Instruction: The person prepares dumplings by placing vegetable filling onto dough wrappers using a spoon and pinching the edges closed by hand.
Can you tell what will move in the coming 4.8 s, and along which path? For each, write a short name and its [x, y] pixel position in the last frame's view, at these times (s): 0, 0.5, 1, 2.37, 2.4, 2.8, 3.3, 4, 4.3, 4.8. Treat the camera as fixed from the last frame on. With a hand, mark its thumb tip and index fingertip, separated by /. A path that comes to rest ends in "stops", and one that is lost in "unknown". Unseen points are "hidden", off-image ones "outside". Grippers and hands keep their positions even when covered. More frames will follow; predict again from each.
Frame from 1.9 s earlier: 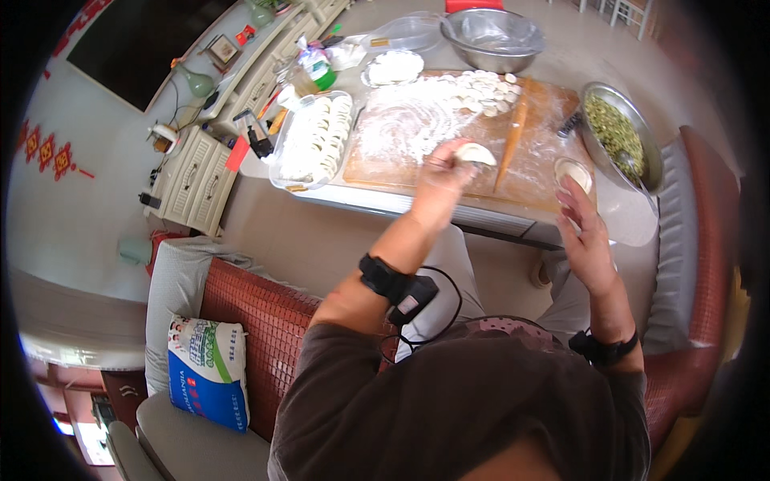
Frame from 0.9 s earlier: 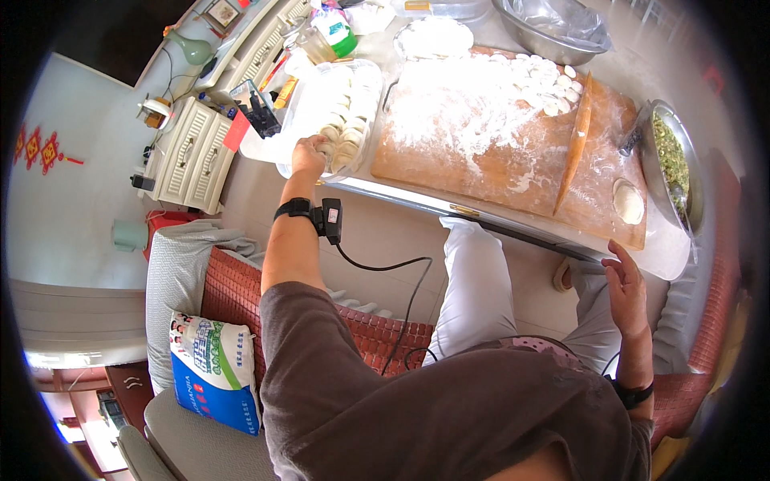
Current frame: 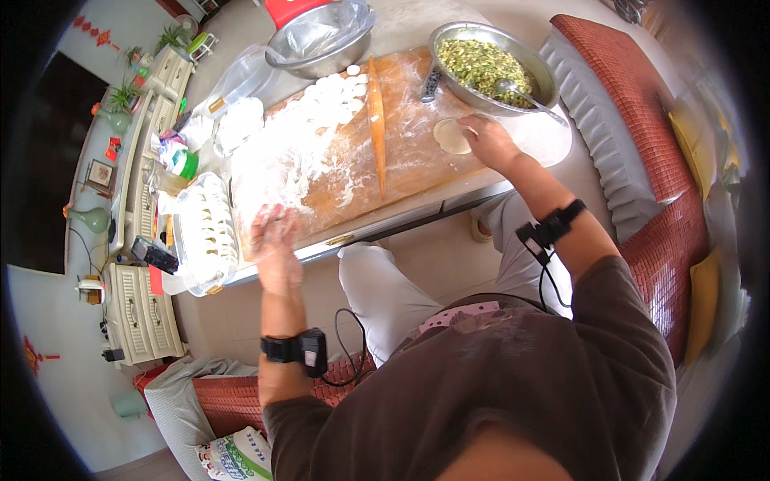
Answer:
dumpling wrapper dough: [452, 136] [445, 138] [440, 155] [449, 168] [449, 168] [449, 123] [468, 84] [474, 78] [463, 71] [462, 71]
metal spoon: [529, 100] [529, 100] [529, 100] [476, 85] [477, 84] [504, 83] [515, 80] [512, 80] [511, 87] [506, 84]
left hand: [283, 221]/[271, 207] [399, 184]/[398, 174] [418, 155]/[416, 145] [421, 163]/[437, 153] [420, 163]/[437, 153] [408, 117]/[432, 110] [427, 71]/[451, 72] [432, 68]/[457, 67] [423, 65]/[444, 59] [423, 66]/[446, 60]
right hand: [462, 131]/[456, 119] [450, 128]/[449, 124] [529, 128]/[527, 107] [483, 85]/[482, 91] [486, 83]/[487, 90] [518, 88]/[511, 90] [540, 98]/[533, 95] [545, 114]/[537, 100] [550, 131]/[539, 108] [543, 128]/[532, 103]

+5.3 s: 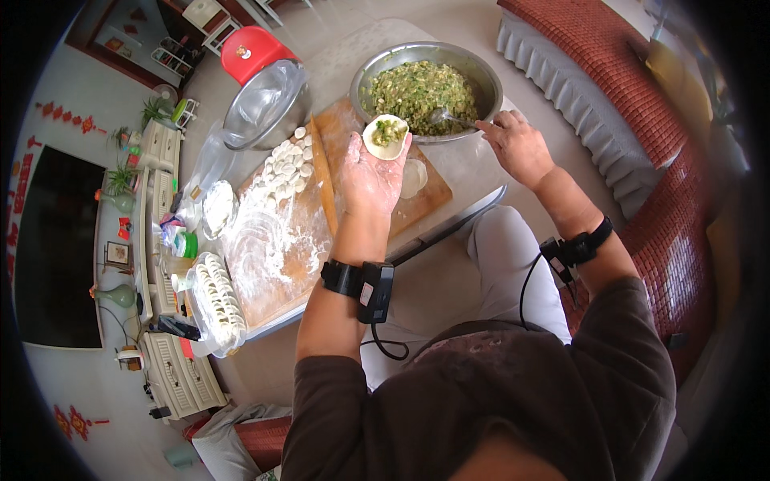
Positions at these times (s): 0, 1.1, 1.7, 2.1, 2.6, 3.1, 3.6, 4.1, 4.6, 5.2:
dumpling wrapper dough: [386, 136] [407, 261] [409, 287] [408, 278] [403, 263] [405, 266] [407, 271] [414, 278] [406, 282] [412, 276]
left hand: [352, 137]/[379, 122] [403, 253]/[413, 229] [365, 268]/[408, 239] [412, 286]/[400, 248] [392, 281]/[380, 248] [395, 280]/[386, 248] [401, 281]/[393, 249] [410, 285]/[399, 248] [414, 282]/[397, 250] [406, 275]/[403, 257]
right hand: [496, 141]/[481, 124] [454, 276]/[434, 275] [422, 271]/[412, 265] [425, 268]/[416, 264] [428, 278]/[424, 240] [435, 268]/[428, 249] [441, 262]/[432, 253] [435, 271]/[428, 263] [428, 282]/[418, 271] [430, 271]/[424, 263]

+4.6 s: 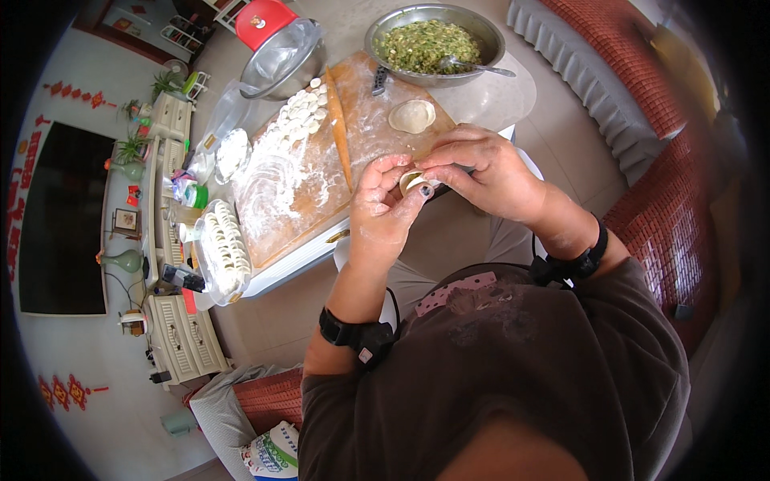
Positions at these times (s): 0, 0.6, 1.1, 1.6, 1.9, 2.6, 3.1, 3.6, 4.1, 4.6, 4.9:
dumpling wrapper dough: [415, 183] [421, 176] [424, 167] [424, 174] [421, 169] [428, 173] [434, 177] [437, 179] [437, 177] [433, 182] [425, 176]
left hand: [423, 187]/[406, 156] [415, 179]/[412, 163] [409, 169]/[411, 147] [398, 168]/[412, 161] [423, 175]/[425, 157] [431, 185]/[428, 163] [429, 187]/[427, 167] [428, 186]/[427, 166] [424, 183]/[424, 167] [424, 184]/[423, 166] [417, 179]/[419, 161]
right hand: [436, 177]/[427, 165] [438, 169]/[432, 158] [436, 156]/[434, 153] [433, 161]/[430, 156] [435, 151]/[430, 148] [436, 158]/[429, 152] [432, 158]/[428, 155] [431, 154]/[429, 152] [434, 141]/[429, 151] [432, 161]/[438, 164] [439, 159]/[438, 163]

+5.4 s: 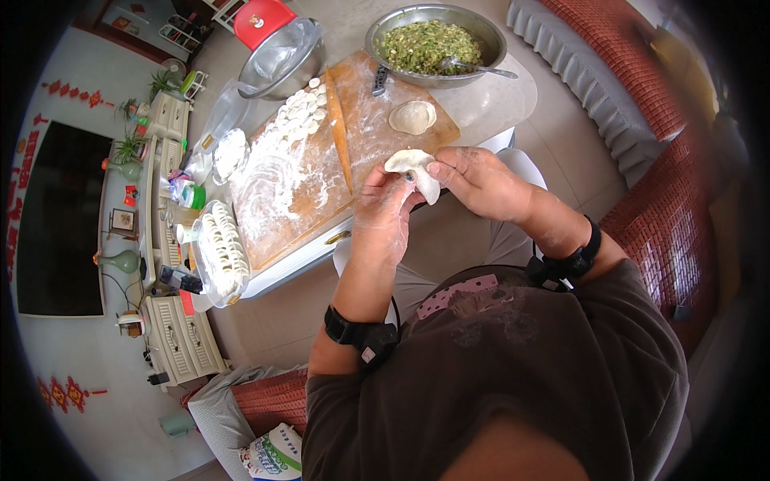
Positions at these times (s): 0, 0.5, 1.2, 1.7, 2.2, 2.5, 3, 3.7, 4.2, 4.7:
dumpling wrapper dough: [415, 170] [412, 164] [405, 160] [405, 156] [414, 165] [412, 180] [410, 159] [389, 158] [236, 260] [237, 283]
left hand: [409, 172]/[405, 154] [406, 172]/[399, 156] [398, 170]/[389, 154] [398, 170]/[385, 151] [420, 176]/[395, 149] [430, 183]/[386, 138] [417, 174]/[397, 144] [389, 171]/[376, 142] [240, 264]/[229, 260] [235, 286]/[232, 281]
right hand: [442, 165]/[433, 171] [433, 170]/[436, 174] [442, 162]/[445, 172] [436, 173]/[431, 167] [431, 157]/[412, 143] [422, 183]/[404, 142] [431, 171]/[408, 136] [414, 169]/[386, 126] [460, 162]/[436, 135] unknown

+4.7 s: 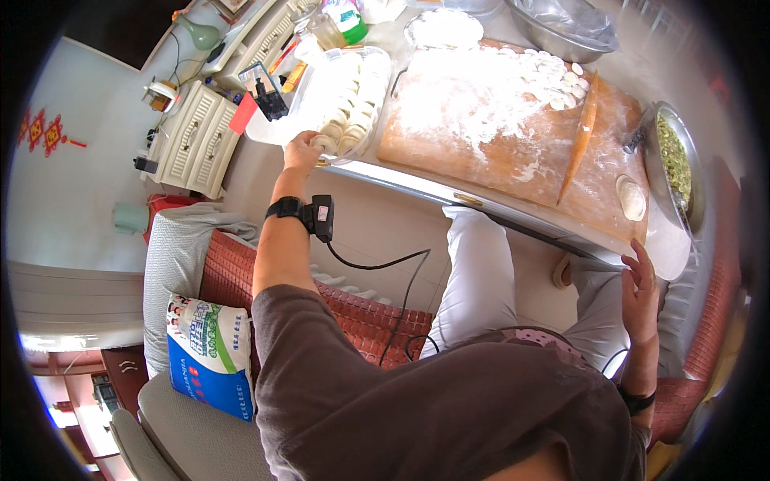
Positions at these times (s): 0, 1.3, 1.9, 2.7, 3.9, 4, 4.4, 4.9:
dumpling wrapper dough: [632, 198] [632, 198] [624, 195] [613, 209] [633, 228] [632, 226] [652, 190] [677, 182]
metal spoon: [683, 214] [683, 214] [683, 214] [683, 214] [675, 200] [675, 200] [683, 200] [694, 201]
left hand: [319, 145]/[319, 135] [526, 179]/[525, 162] [585, 227]/[587, 214] [597, 191]/[597, 186] [618, 204]/[620, 201] [617, 201]/[620, 199] [628, 154]/[641, 165] [650, 136]/[665, 162]

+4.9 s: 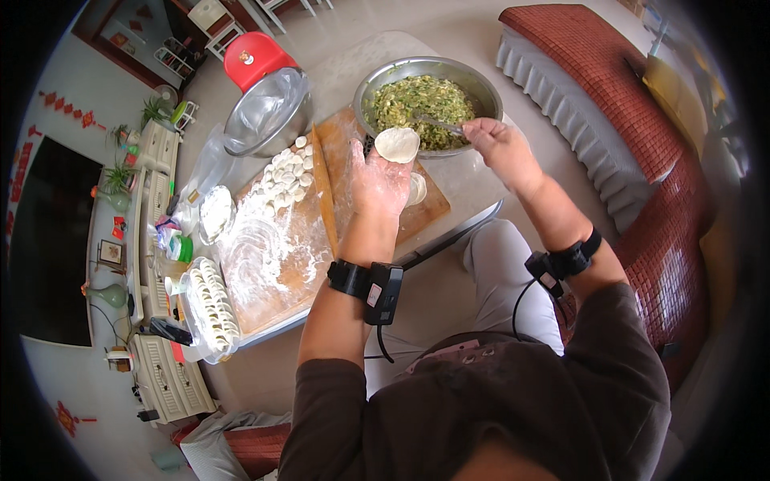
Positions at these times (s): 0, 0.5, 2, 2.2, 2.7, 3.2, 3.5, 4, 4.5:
dumpling wrapper dough: [397, 144] hidden [403, 256] [397, 264] [397, 274] [395, 260] [397, 264] [402, 268] [402, 278]
metal spoon: [440, 124] [419, 151] [467, 155] stops
right hand: [467, 133]/[461, 132] [477, 189]/[456, 167] [421, 251]/[416, 243] [419, 256]/[412, 249] [416, 269]/[407, 260] [423, 270]/[419, 248] [427, 260]/[423, 244] [425, 263]/[421, 257] [411, 272]/[407, 268]

